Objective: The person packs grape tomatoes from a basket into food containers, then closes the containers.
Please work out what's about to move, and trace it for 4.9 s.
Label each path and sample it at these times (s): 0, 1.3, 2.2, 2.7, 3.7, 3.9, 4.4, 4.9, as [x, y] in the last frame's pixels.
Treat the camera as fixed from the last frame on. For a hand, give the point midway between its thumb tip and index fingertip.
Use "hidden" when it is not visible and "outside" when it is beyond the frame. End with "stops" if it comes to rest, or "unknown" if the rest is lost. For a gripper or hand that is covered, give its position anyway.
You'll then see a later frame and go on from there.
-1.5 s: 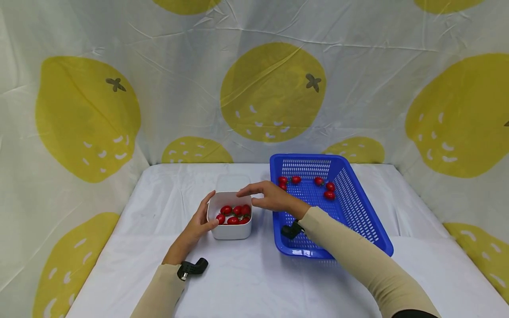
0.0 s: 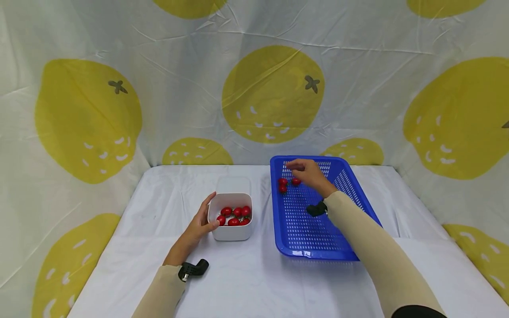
red grape tomato: [296, 181] [293, 183] [293, 183] [294, 183] [290, 174] [289, 170] [270, 170] [252, 181]
right hand: [296, 169] [298, 182] [298, 184] [299, 183] [296, 174] [295, 170] [276, 170] [257, 182]

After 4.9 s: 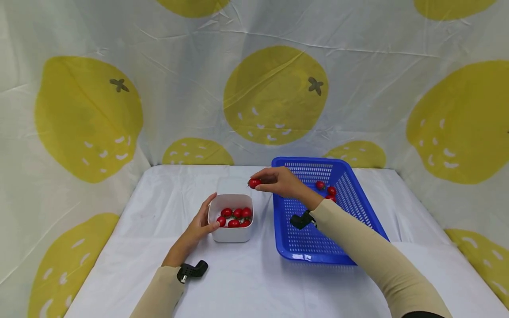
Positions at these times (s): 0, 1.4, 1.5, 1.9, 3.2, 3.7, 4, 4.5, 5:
red grape tomato: [254, 183] [238, 214] stops
right hand: [259, 184] [247, 202] [247, 203] [246, 202] [284, 168] [291, 173] [290, 177] [288, 187] [288, 192]

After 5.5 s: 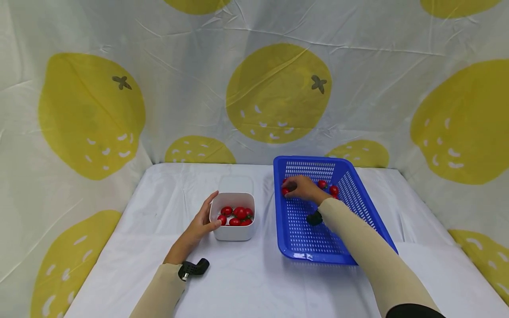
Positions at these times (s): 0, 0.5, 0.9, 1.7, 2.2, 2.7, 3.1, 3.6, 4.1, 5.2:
red grape tomato: [285, 191] [285, 189] [287, 182] [282, 169] [262, 174] [252, 186] [250, 190] [247, 196] [245, 215] [245, 215]
right hand: [289, 192] [290, 191] [291, 184] [286, 170] [266, 175] [256, 186] [254, 190] [251, 195] [251, 196] [262, 183]

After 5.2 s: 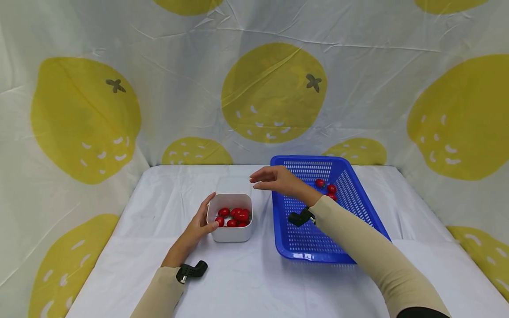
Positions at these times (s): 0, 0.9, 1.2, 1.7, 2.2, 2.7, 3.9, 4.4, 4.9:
red grape tomato: [285, 182] [285, 182] [285, 182] [285, 182] [285, 181] [284, 183] [286, 182] [284, 176] [273, 174]
right hand: [258, 183] [284, 168] [289, 167] [294, 173] [292, 179] [290, 183] [292, 183] [289, 177] [278, 175]

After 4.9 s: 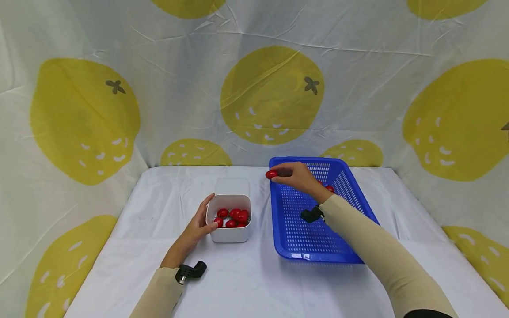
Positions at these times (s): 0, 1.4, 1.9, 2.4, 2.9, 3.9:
red grape tomato: [271, 175] [241, 194] [240, 197] [224, 216] stops
right hand: [277, 175] [246, 195] [245, 198] [245, 198] [245, 198] [251, 191]

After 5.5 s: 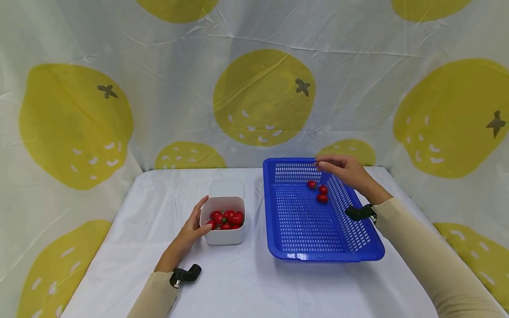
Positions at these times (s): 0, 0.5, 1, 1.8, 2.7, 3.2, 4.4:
left hand: [213, 212] [213, 212] [213, 212] [213, 212] [212, 212] [211, 212] [219, 186]
right hand: [325, 164] [351, 165] [364, 174] [359, 187] [359, 190] stops

